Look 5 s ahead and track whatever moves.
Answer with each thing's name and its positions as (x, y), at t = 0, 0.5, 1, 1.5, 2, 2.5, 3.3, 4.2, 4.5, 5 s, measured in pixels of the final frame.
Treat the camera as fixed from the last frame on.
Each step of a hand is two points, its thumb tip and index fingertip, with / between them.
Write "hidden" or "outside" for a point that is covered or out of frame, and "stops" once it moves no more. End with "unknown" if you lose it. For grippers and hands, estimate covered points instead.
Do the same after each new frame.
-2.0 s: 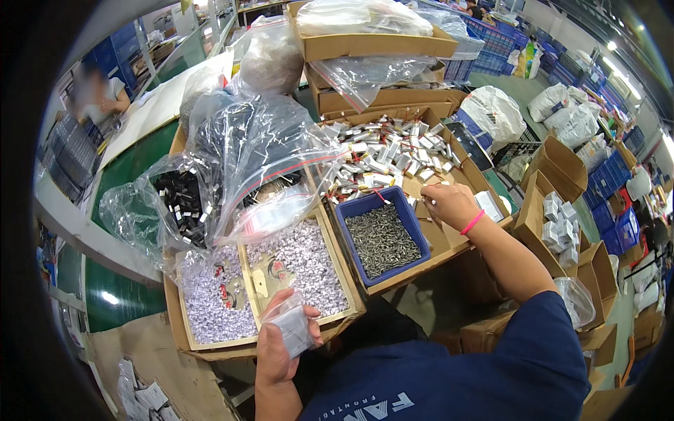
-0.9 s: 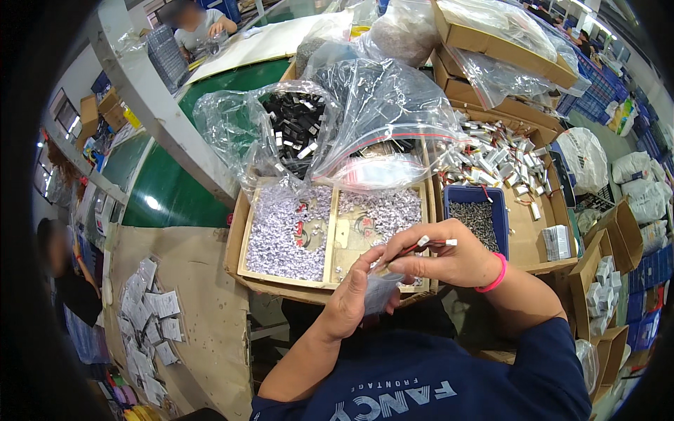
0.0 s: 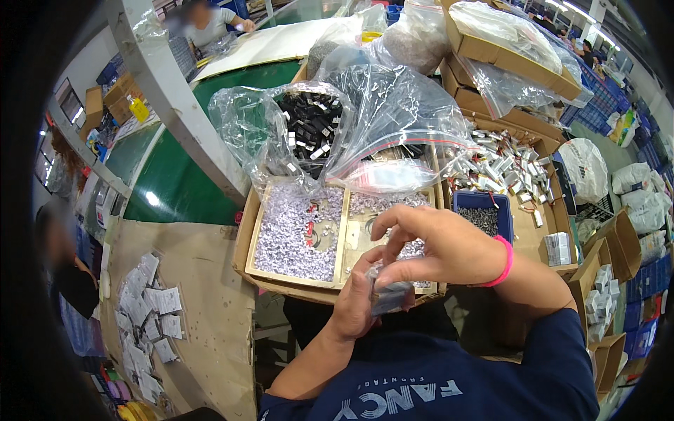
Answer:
small clear zip bag with leaflet: (391, 295) (392, 297) (378, 285) (380, 293) (318, 272) (338, 267) (361, 267) (371, 264) (335, 263) (340, 251)
black USB charger: hidden hidden hidden hidden hidden hidden hidden hidden (292, 109) (323, 199)
left hand: (350, 268)/(395, 249) (356, 278)/(401, 248) (368, 288)/(398, 261) (387, 312)/(400, 290) (341, 290)/(347, 274) (357, 283)/(363, 270) (373, 274)/(371, 260) (385, 281)/(387, 266) (355, 283)/(358, 266) (356, 269)/(360, 256)
right hand: (385, 280)/(381, 231) (386, 280)/(381, 269) (393, 275)/(391, 265) (333, 227)/(333, 222) (386, 229)/(384, 225) (390, 234)/(388, 230) (385, 252)/(380, 248) (343, 166)/(339, 164) (304, 130)/(306, 126) (325, 190)/(319, 177)

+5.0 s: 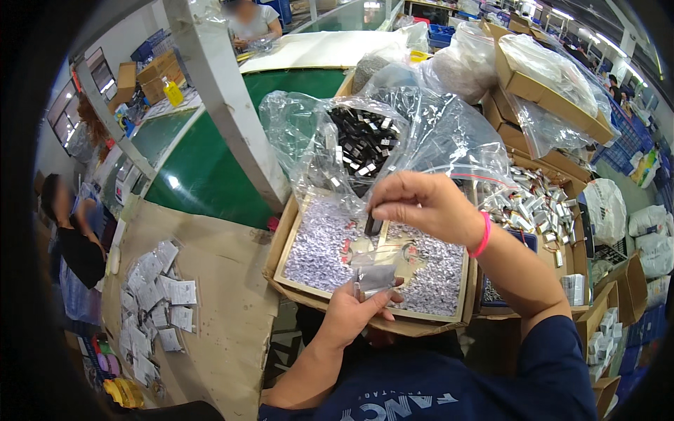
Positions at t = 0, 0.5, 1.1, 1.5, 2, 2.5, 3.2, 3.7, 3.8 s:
small clear zip bag with leaflet: (375, 272) (409, 286) (397, 292) (401, 289) (400, 287) (408, 290) (404, 289) (393, 294) (393, 295)
black USB charger: (374, 222) (386, 258) (398, 293) (400, 286) (401, 287) (407, 294) (405, 293) (395, 296) (396, 297)
left hand: (389, 291)/(393, 279) (417, 297)/(418, 286) (404, 297)/(418, 283) (394, 277)/(415, 274) (409, 289)/(418, 278) (418, 297)/(421, 286) (415, 299)/(419, 287) (406, 302)/(409, 291) (406, 302)/(409, 291)
right hand: (377, 214)/(372, 200) (422, 280)/(419, 267) (507, 273)/(504, 262) (499, 279)/(499, 273) (505, 271)/(504, 265) (435, 273)/(430, 263) (457, 213)/(456, 210) (414, 140)/(416, 126) (413, 141)/(417, 126)

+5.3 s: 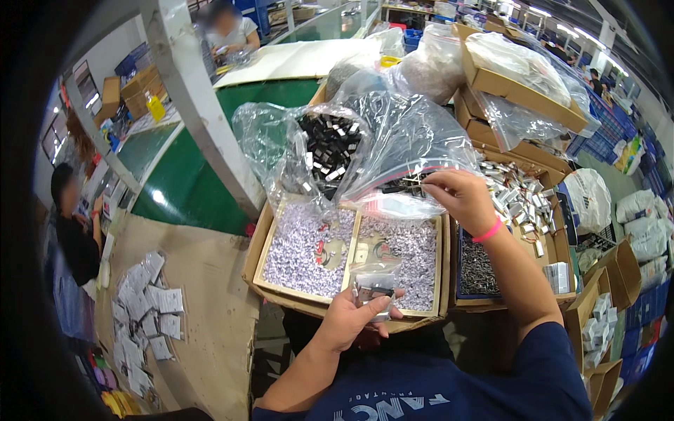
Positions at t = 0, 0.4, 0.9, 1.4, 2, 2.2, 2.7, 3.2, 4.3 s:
small clear zip bag with leaflet: (375, 290) (391, 292) (404, 294) (405, 284) (392, 288) (390, 298) (373, 296) (375, 300) (385, 296)
black USB charger: (378, 293) (390, 301) (399, 301) (408, 285) (400, 295) (398, 299) (380, 296) hidden hidden
small black screwdriver: (406, 184) (410, 257) (398, 287) (403, 274) hidden hidden hidden hidden hidden
left hand: (386, 299)/(392, 285) (396, 309)/(400, 292) (410, 317)/(411, 287) (395, 315)/(407, 285) (399, 313)/(404, 284) (403, 314)/(406, 290) (380, 315)/(394, 276) (377, 300)/(376, 283) (354, 301)/(355, 289)
right hand: (430, 188)/(430, 185) (445, 240)/(446, 232) (419, 264)/(417, 253) (428, 246)/(435, 232) (408, 277)/(400, 263) (401, 288)/(388, 273) (398, 274)/(396, 266) (393, 291)/(393, 284) (407, 292)/(412, 290)

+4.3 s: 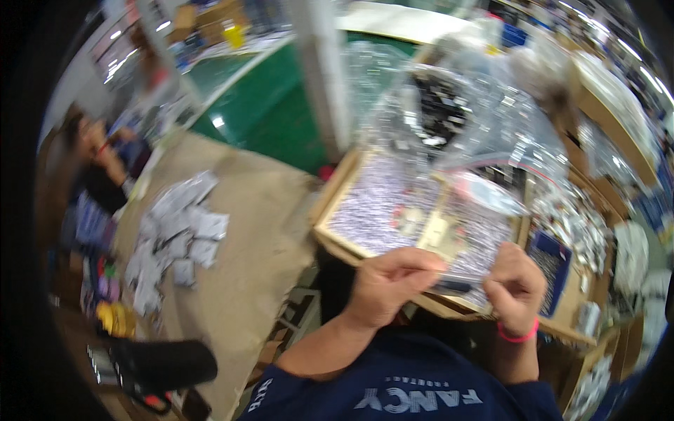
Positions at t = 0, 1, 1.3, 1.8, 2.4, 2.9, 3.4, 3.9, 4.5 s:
small clear zip bag: hidden hidden hidden (474, 221) (444, 256) (433, 262) (440, 266) (456, 251) (458, 275)
left hand: (431, 277)/(436, 265) (371, 244)/(378, 238) (415, 260)/(421, 252) (432, 252)/(430, 216) (437, 258)/(441, 236) (441, 260)/(443, 256) (438, 259)/(433, 257) (438, 265)/(433, 263) (448, 283)/(450, 260)
right hand: (482, 283)/(488, 282) (487, 199)/(486, 196) (466, 197)/(470, 201) (496, 224)/(494, 215) (463, 265)/(461, 257) (449, 264)/(454, 259) (450, 265)/(455, 260) (468, 282)/(468, 275) (477, 301)/(470, 293)

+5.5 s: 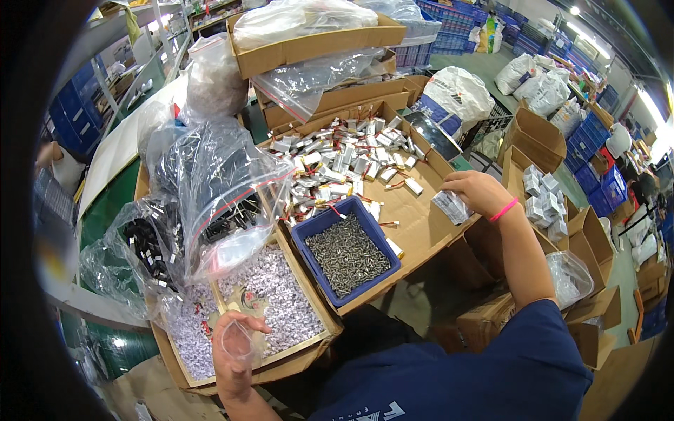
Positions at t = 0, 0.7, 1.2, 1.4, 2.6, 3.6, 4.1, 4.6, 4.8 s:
small clear zip bag: (238, 342) (253, 356) (264, 355) (266, 355) (260, 332) (251, 343) stops
folded white paper leaflet: (451, 204) (285, 315) (235, 359) (242, 356) (259, 331) (255, 347) stops
left hand: (237, 369)/(244, 312) (250, 400)/(269, 318) (285, 365)/(274, 326) (276, 353)/(271, 319) (282, 324)/(268, 290) (256, 338)/(260, 320) (260, 337)/(260, 319) (266, 337)/(266, 320) (265, 338)/(266, 322)
right hand: (459, 193)/(446, 189) (307, 288)/(293, 276) (230, 342)/(223, 339) (233, 346)/(228, 341) (273, 322)/(246, 321) (327, 242)/(316, 232) (398, 191)/(388, 174) (401, 203)/(387, 192) (406, 185)/(397, 176)

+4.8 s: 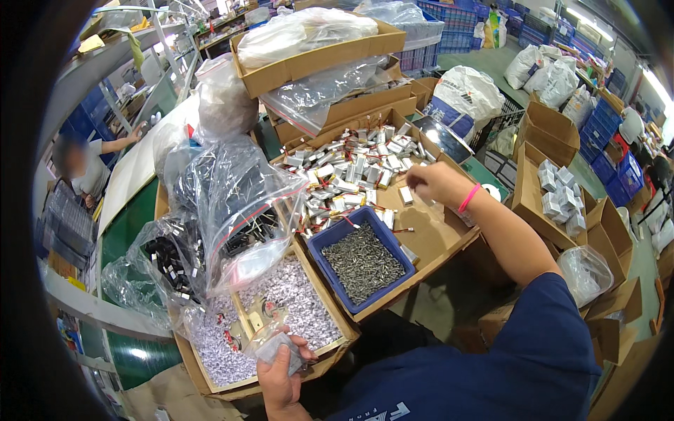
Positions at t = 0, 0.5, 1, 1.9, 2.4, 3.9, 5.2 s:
small clear zip bag: (275, 348) (271, 353) (273, 356) (275, 358) (294, 356) (292, 361) (296, 353)
folded white paper leaflet: (279, 353) (275, 357) (278, 360) (279, 363) (296, 358) (295, 365) (300, 357)
pair of silver wired batteries: hidden (414, 194) (413, 203) (411, 185) (275, 342) (269, 364) (278, 344)
left hand: (285, 345)/(286, 330) (280, 349)/(280, 333) (281, 353)/(282, 336) (235, 370)/(280, 325) (266, 362)/(294, 324) (255, 356)/(296, 329) (282, 347)/(274, 318)
right hand: (419, 190)/(409, 183) (414, 172)/(420, 167) (412, 210)/(411, 192) (407, 200)/(408, 190) (284, 349)/(264, 335) (284, 349)/(269, 346) (284, 337)/(266, 335)

